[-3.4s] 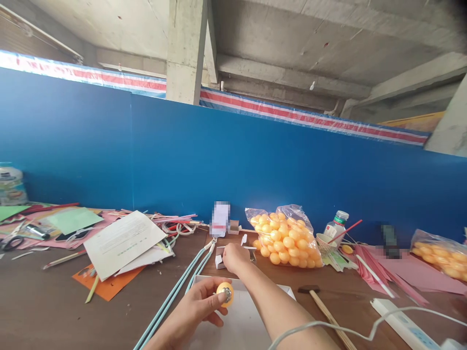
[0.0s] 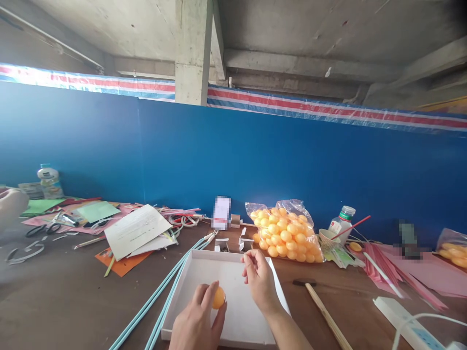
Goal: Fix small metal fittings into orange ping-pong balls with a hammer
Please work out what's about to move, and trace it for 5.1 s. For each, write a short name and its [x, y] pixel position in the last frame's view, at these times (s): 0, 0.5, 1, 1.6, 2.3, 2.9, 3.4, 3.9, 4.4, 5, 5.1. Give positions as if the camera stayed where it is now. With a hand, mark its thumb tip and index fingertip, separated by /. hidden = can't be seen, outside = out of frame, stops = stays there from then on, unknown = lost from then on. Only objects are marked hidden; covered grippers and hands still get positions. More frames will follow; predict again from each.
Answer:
orange ping-pong ball with metal fitting: [217, 297] [231, 258] [232, 267] [231, 266] [233, 268] stops
tiny metal nail: [244, 255] [238, 264] [240, 267] [239, 271] stops
left hand: [216, 299]/[218, 283] [230, 253]/[235, 253] [231, 262]/[236, 259] [230, 262]/[234, 257] [233, 266]/[237, 257] stops
right hand: [246, 255]/[245, 261] [246, 263]/[238, 267] [248, 264]/[243, 265] [246, 267]/[244, 272] [244, 269]/[242, 276] stops

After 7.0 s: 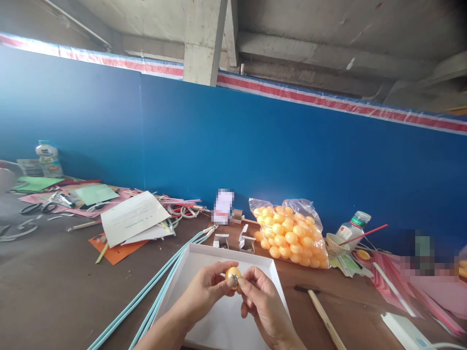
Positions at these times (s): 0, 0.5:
right hand: [241, 276]/[244, 286] [247, 269]/[245, 281]

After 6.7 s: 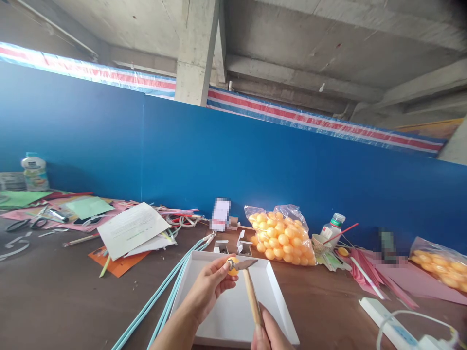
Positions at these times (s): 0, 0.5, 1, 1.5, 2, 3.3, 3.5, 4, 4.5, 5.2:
orange ping-pong ball with metal fitting: [233, 265] [233, 266] [223, 258] [214, 256] [218, 258] [221, 260] stops
wooden-handled hammer: hidden hidden [290, 286] [306, 296] hidden [296, 283] stops
small open white box of nails: [244, 248] [244, 248] [244, 248] [244, 248] [244, 248] [244, 243] [246, 241] [251, 264] [258, 276] [253, 274]
left hand: [230, 262]/[236, 256] [231, 262]/[237, 256] [221, 255]/[225, 249] [216, 251]/[216, 248] [219, 252]/[220, 251] [222, 254]/[222, 253] stops

